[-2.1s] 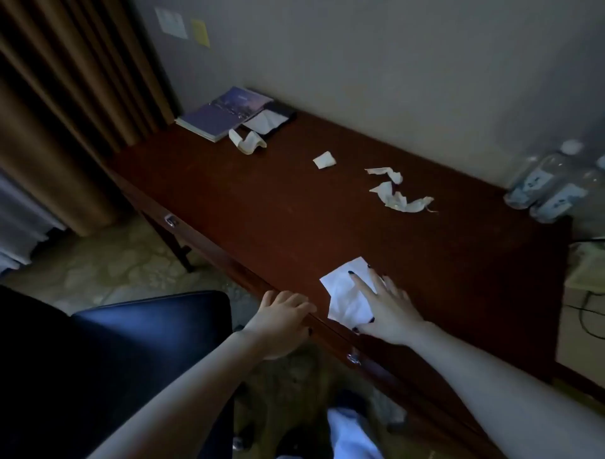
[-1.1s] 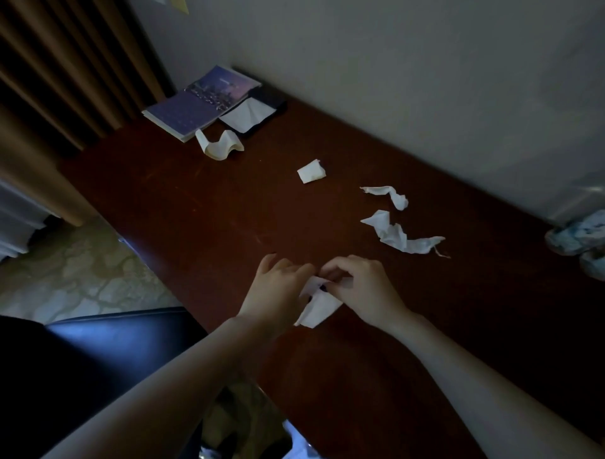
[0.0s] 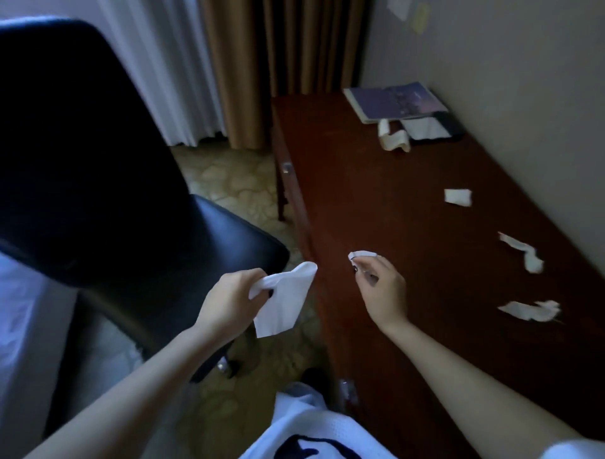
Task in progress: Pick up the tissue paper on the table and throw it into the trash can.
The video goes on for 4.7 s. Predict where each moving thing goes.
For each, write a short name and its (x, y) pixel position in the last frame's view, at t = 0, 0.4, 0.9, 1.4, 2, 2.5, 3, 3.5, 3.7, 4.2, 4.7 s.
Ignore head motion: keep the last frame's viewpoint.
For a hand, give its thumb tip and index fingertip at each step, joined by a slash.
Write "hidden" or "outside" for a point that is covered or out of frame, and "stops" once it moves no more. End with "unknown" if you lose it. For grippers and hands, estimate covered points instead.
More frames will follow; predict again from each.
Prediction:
large flat white tissue: (285, 297) (71, 453) outside outside outside outside outside outside outside outside outside
small crumpled tissue piece: (362, 256) (65, 397) outside outside outside outside outside outside stops
left hand: (265, 289)/(265, 297) outside outside unknown
right hand: (360, 270)/(351, 260) outside outside unknown

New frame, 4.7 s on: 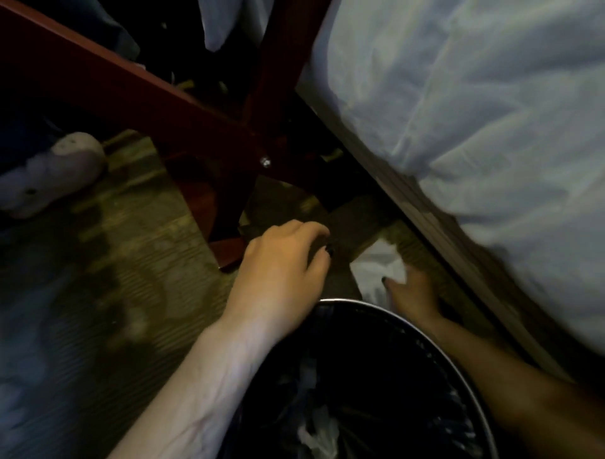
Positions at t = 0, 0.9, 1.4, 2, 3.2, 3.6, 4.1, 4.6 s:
large flat white tissue: (378, 272) (310, 372) stops

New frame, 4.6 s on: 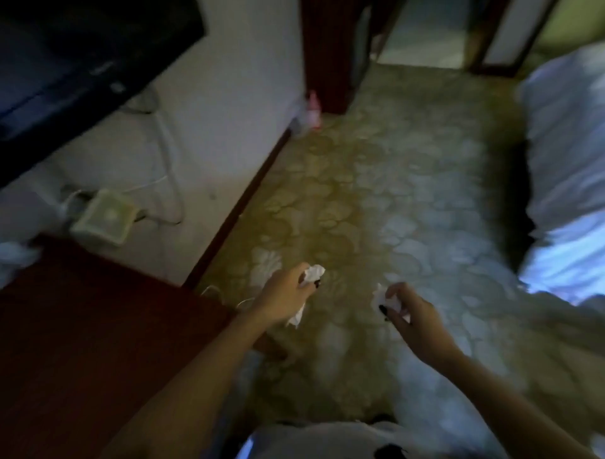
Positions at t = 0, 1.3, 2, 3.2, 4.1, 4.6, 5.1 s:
ragged torn tissue piece: (386, 301) outside outside hidden hidden hidden hidden
narrow twisted tissue strip: (307, 287) outside outside hidden hidden hidden hidden
left hand: (317, 279)/(314, 265) outside outside outside outside outside outside
right hand: (382, 309)/(386, 299) outside outside outside outside outside outside

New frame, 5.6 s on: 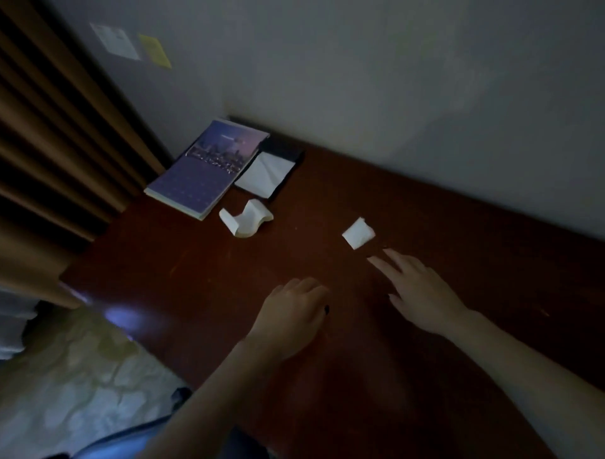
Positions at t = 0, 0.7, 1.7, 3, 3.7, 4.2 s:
small folded tissue square: (358, 234) (349, 245) (374, 287) hidden hidden hidden
curled wavy tissue strip: (247, 220) (243, 213) (339, 263) hidden hidden hidden
left hand: (322, 303)/(326, 302) (269, 242)/(274, 215) (324, 282)/(341, 238) unknown
right hand: (387, 289)/(371, 249) (353, 245)/(350, 241) (377, 290)/(374, 280) unknown

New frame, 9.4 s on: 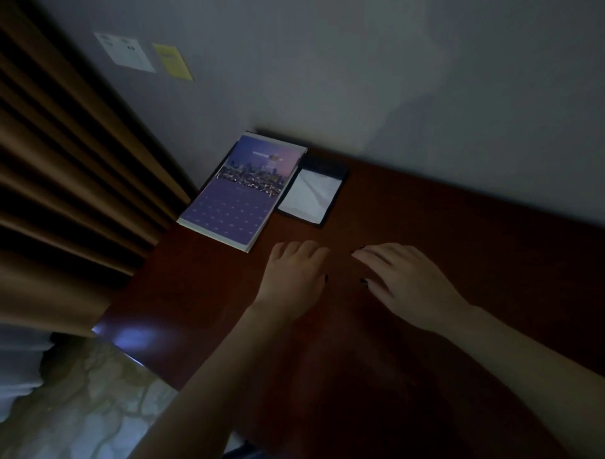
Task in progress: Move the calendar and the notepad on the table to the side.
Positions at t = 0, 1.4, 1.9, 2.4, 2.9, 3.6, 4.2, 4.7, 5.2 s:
notepad in black holder: (313, 192) (313, 187) (317, 202) (277, 174) (256, 179) (256, 187) (310, 233) (585, 320) outside
purple cityscape calendar: (244, 189) (244, 189) (244, 189) (244, 189) (244, 189) (254, 202) (304, 250) (561, 339) outside
left hand: (320, 271)/(325, 252) (297, 205)/(273, 187) (301, 208)/(271, 198) (252, 175)/(249, 170) (231, 187)/(207, 180) (243, 206)/(211, 192) (290, 239)/(265, 241) (555, 323)/(497, 297) outside
right hand: (367, 280)/(357, 254) (295, 235)/(299, 201) (312, 250)/(309, 218) (275, 232)/(263, 196) (265, 219)/(252, 191) (250, 219)/(269, 190) (313, 237)/(326, 226) outside outside

